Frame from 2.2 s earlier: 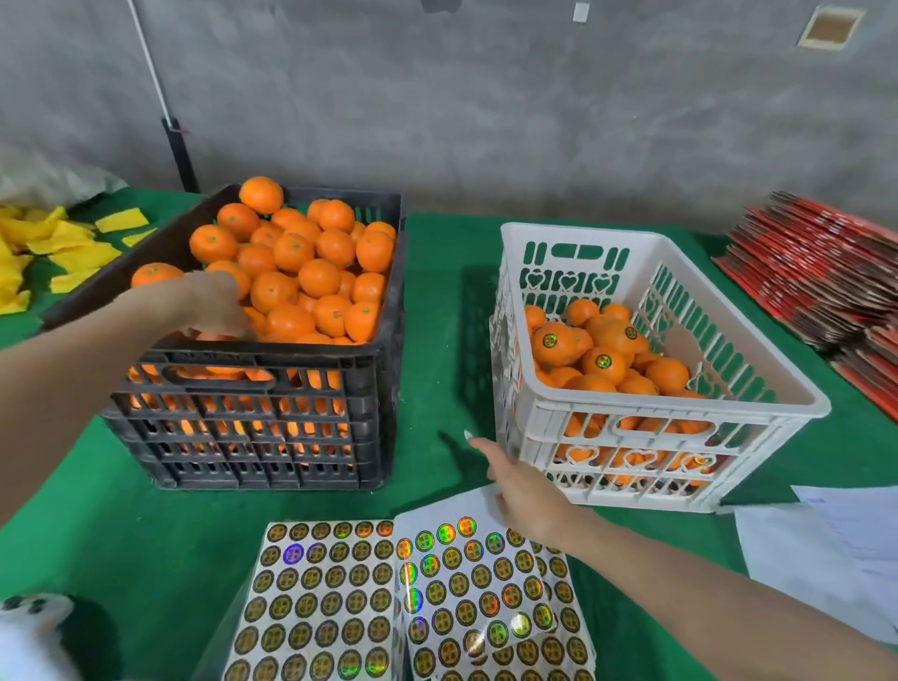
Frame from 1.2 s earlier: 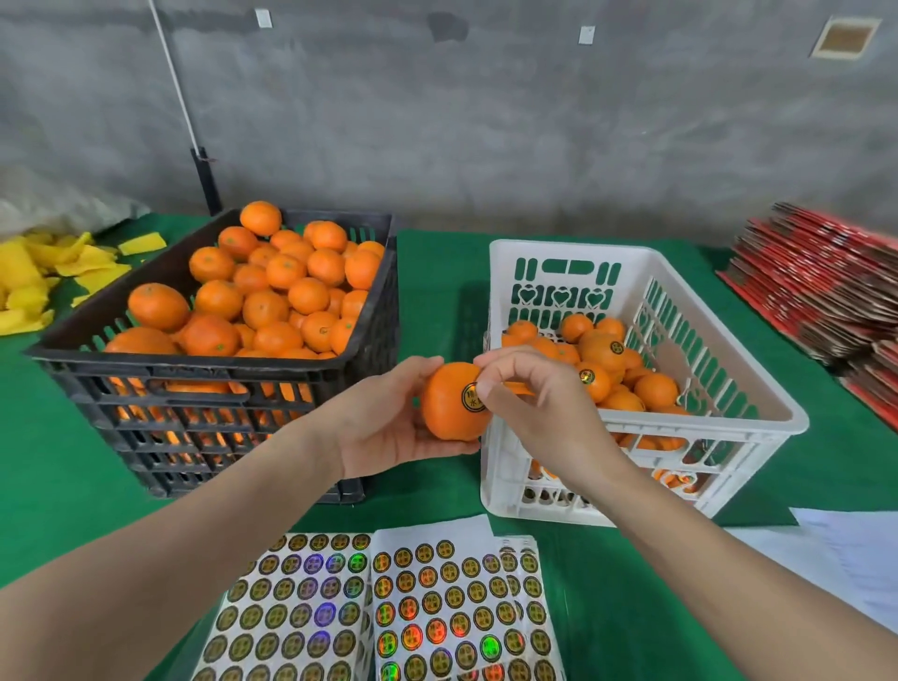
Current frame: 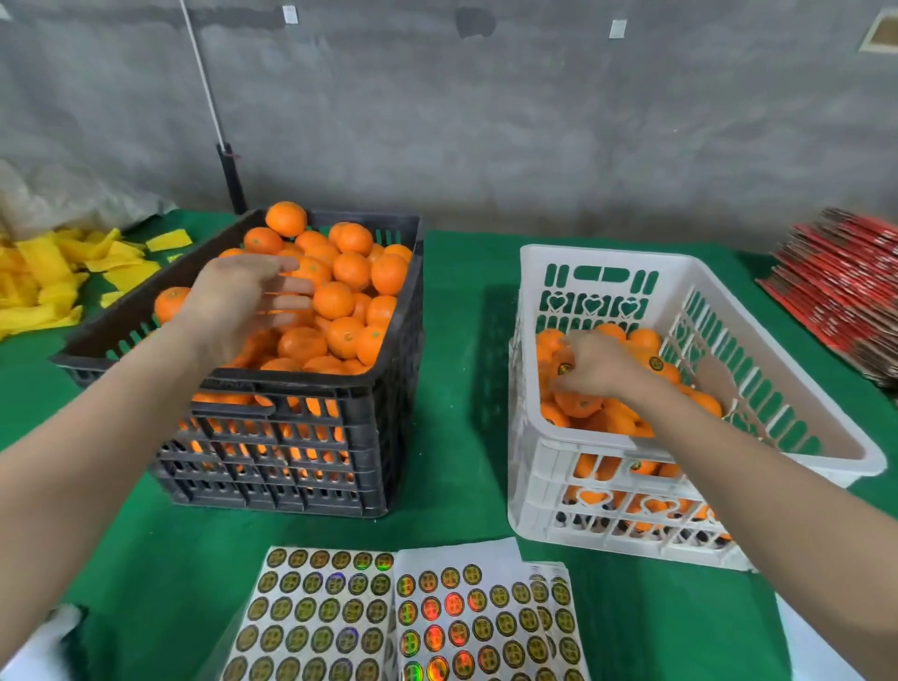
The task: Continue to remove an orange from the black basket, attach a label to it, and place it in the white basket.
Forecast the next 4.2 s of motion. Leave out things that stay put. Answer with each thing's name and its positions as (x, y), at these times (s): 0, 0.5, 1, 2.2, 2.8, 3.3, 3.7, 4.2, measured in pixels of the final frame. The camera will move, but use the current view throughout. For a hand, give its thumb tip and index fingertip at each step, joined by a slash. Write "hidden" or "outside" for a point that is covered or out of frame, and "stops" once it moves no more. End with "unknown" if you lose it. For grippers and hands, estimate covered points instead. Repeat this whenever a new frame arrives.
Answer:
orange: hidden hidden (277, 266) (438, 445) (452, 458) (458, 459) (465, 474) (655, 367)
sheet of round stickers: (467, 618) (467, 618) (468, 643) (433, 567) (451, 550) (460, 549) (439, 562) (467, 461)
round holographic sticker: hidden hidden hidden (465, 505) (483, 436) (476, 452) (481, 478) hidden
right hand: (551, 385)/(557, 367) (415, 390)/(419, 382) (499, 551)/(501, 566) (467, 500)/(466, 494) (483, 432)/(480, 431) (470, 445)/(475, 449) (454, 497)/(453, 407) (649, 382)/(671, 384)

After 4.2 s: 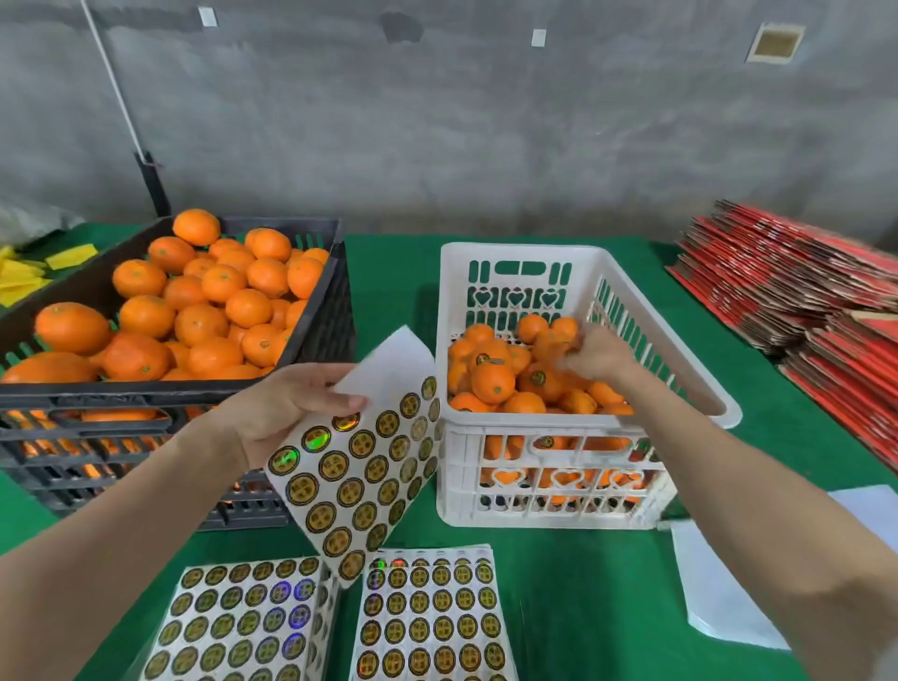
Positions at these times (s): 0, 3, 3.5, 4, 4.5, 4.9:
orange: hidden (254, 318) (354, 374) (373, 385) (413, 384) (542, 338)
sheet of round stickers: (365, 452) (400, 580) stops
round holographic sticker: hidden (343, 409) (360, 378) (393, 389) (424, 392) hidden
left hand: (375, 433)/(403, 394) (226, 278)/(260, 298) (339, 339)/(373, 356) (366, 337)/(391, 363) (412, 333)/(424, 364) (378, 417)/(384, 407)
right hand: (553, 364)/(571, 364) (352, 410)/(341, 410) (368, 371)/(366, 378) (394, 376)/(399, 387) (409, 394)/(422, 297) (535, 338)/(555, 330)

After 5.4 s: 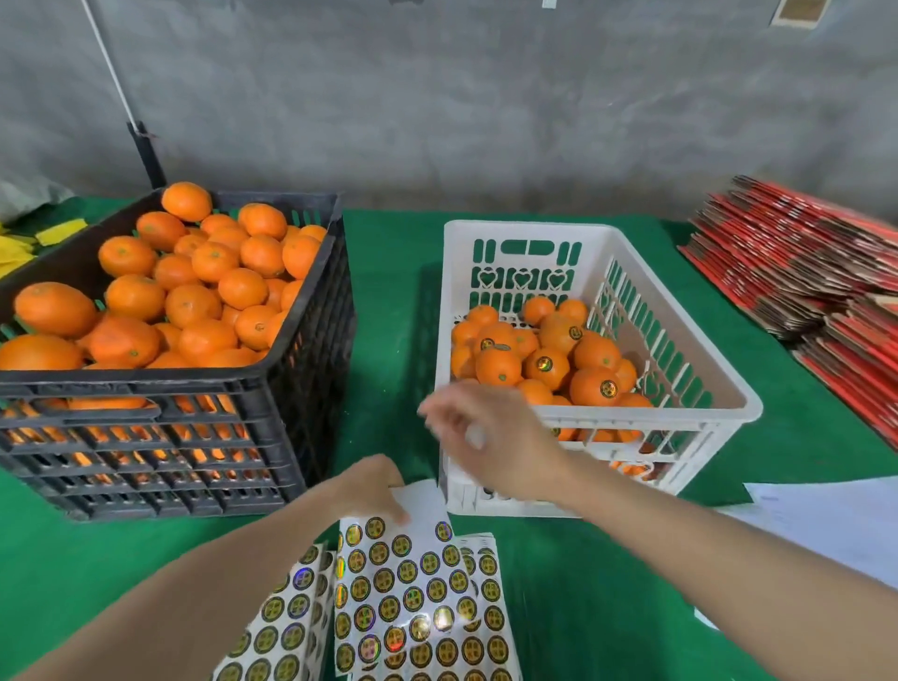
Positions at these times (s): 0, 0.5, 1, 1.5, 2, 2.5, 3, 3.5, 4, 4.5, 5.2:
orange: (55, 309) (55, 309) (55, 309) (55, 309) (77, 299) (100, 289) (199, 285) (335, 335) (372, 371) (396, 376) (523, 312)
sheet of round stickers: (401, 576) (384, 565) (392, 594) (415, 568) stops
round holographic sticker: hidden hidden hidden hidden (175, 250) (178, 267) (248, 283) (389, 315) (400, 377) (415, 373) hidden
left hand: (407, 518)/(399, 505) (387, 508)/(402, 513) (353, 504)/(380, 503) (281, 394)/(290, 400) (68, 303)/(79, 274) (105, 309)/(118, 269) (186, 252)/(252, 280) (343, 376)/(364, 290) (372, 364)/(398, 316) (399, 362)/(417, 325) (338, 235)/(353, 243)
right hand: (442, 418)/(427, 412) (390, 516)/(379, 496) (368, 483)/(349, 452) (373, 461)/(372, 390) (195, 314)/(175, 245) (208, 305)/(176, 265) (249, 281)/(237, 286) (387, 313)/(374, 315) (397, 371)/(399, 379) (409, 368)/(421, 372) (510, 333)/(522, 297)

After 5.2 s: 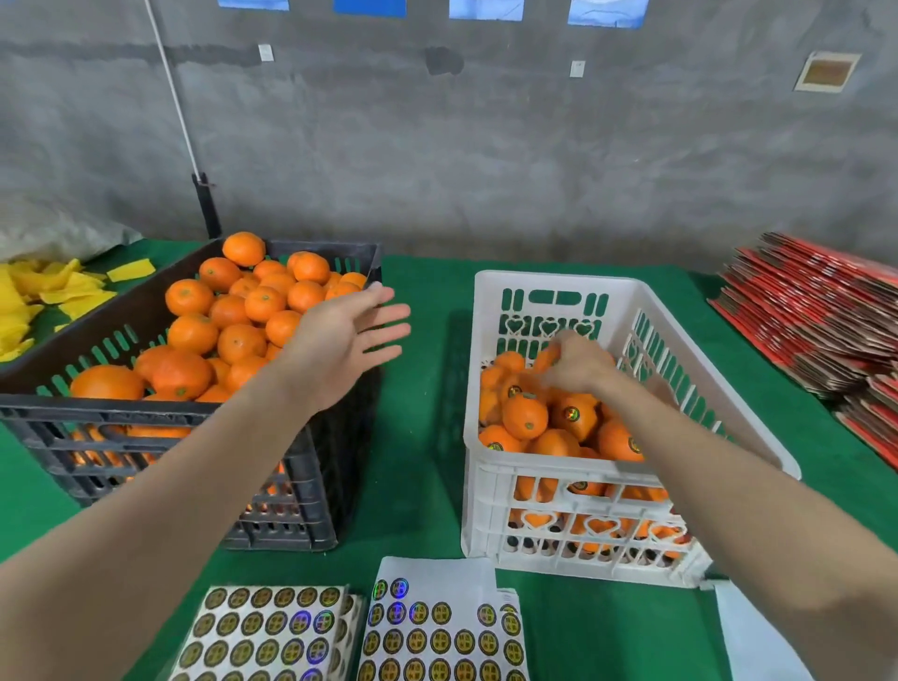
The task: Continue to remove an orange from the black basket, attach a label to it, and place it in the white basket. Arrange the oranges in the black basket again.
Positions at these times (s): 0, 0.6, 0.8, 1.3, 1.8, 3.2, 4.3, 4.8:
orange: hidden hidden hidden hidden hidden hidden (256, 339) (272, 366)
left hand: (383, 289)/(395, 295) (223, 275)/(247, 281) (193, 288)/(212, 292) (232, 360)/(230, 293) (223, 346)/(246, 290) (238, 268)/(246, 220) unknown
right hand: (538, 382)/(550, 348) (389, 306)/(384, 289) (303, 320)/(301, 313) (259, 298)/(294, 269) (248, 313)/(279, 285) (267, 310)/(280, 270) (260, 319)/(251, 301) (263, 382)/(282, 357)

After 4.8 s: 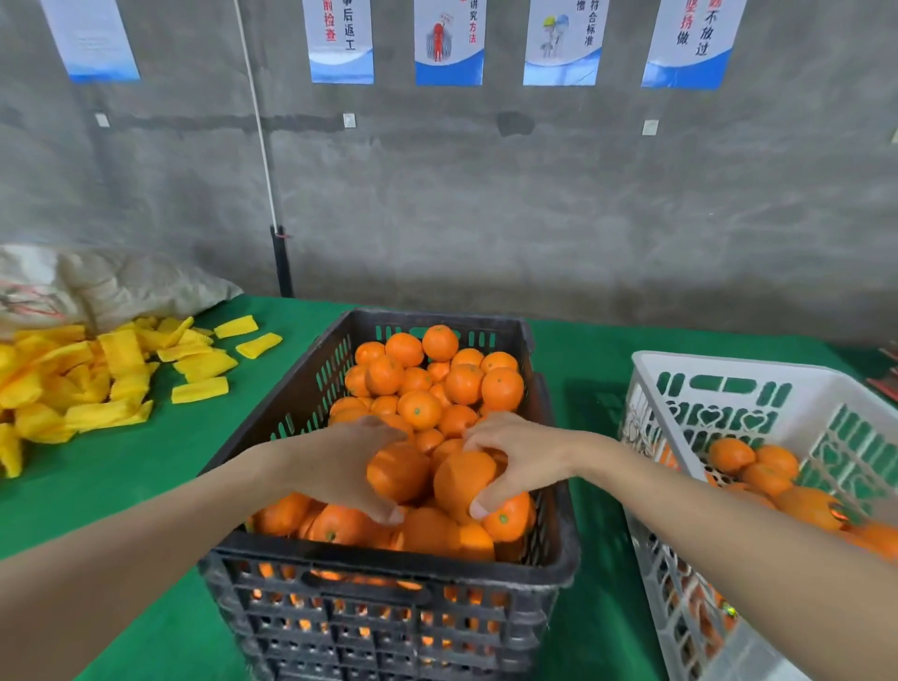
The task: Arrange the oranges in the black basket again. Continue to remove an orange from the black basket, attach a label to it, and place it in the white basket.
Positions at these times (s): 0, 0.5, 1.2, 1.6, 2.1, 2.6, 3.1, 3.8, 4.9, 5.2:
orange: (466, 483) (510, 467) (768, 660) outside outside outside outside outside outside outside
round holographic sticker: hidden hidden hidden hidden hidden hidden outside outside (786, 678) outside
right hand: (469, 510)/(468, 467) (477, 420)/(466, 428) (660, 610)/(611, 501) outside/(644, 644) outside outside outside outside outside/(794, 675) outside

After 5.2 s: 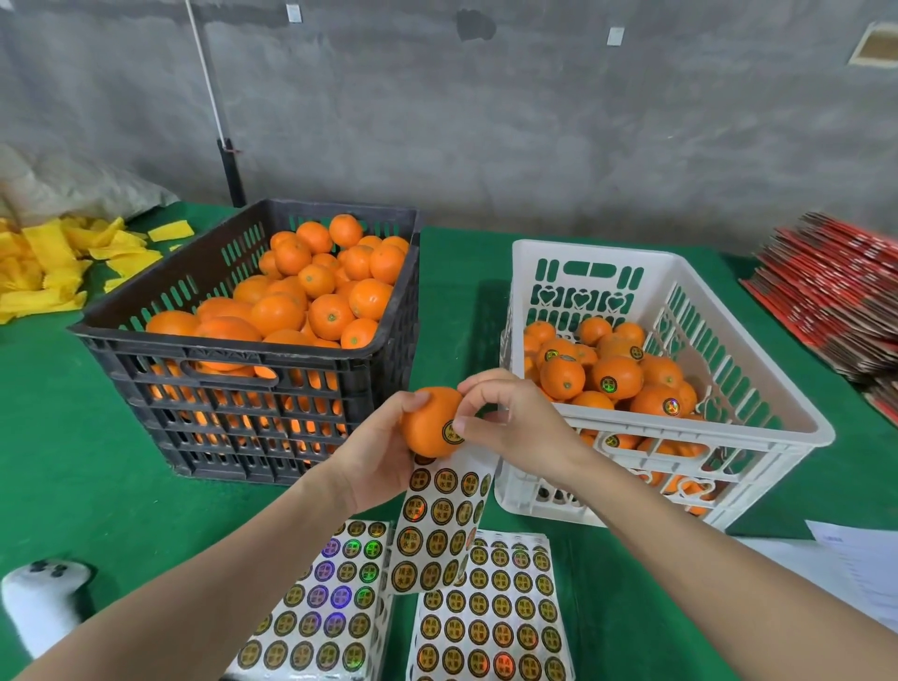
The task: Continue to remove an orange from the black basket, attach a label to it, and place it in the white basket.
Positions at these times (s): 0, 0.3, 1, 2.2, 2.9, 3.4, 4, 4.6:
orange: (435, 421) (440, 421) (545, 299) (612, 336) hidden hidden hidden hidden
orange: hidden hidden hidden hidden hidden (592, 332) (503, 351) (468, 373)
sheet of round stickers: (441, 517) (446, 521) (455, 466) (443, 453) (463, 481) (461, 499) (467, 575) (467, 575)
round holographic sticker: (453, 431) (454, 422) (554, 303) hidden hidden hidden hidden hidden
round holographic sticker: hidden hidden hidden (484, 388) hidden hidden (522, 300) (498, 373)
left hand: (431, 399)/(456, 407) (437, 397)/(461, 406) (459, 372)/(476, 398) (456, 389)/(461, 397) (463, 428)/(470, 436) (462, 448)/(465, 462) (445, 361)/(457, 372) (468, 372)/(474, 335)
right hand: (447, 423)/(452, 426) (451, 412)/(455, 418) (508, 313)/(537, 272) (478, 380)/(475, 369) (572, 333)/(574, 301) (583, 341)/(590, 283) (488, 379)/(535, 278) (493, 365)/(504, 332)

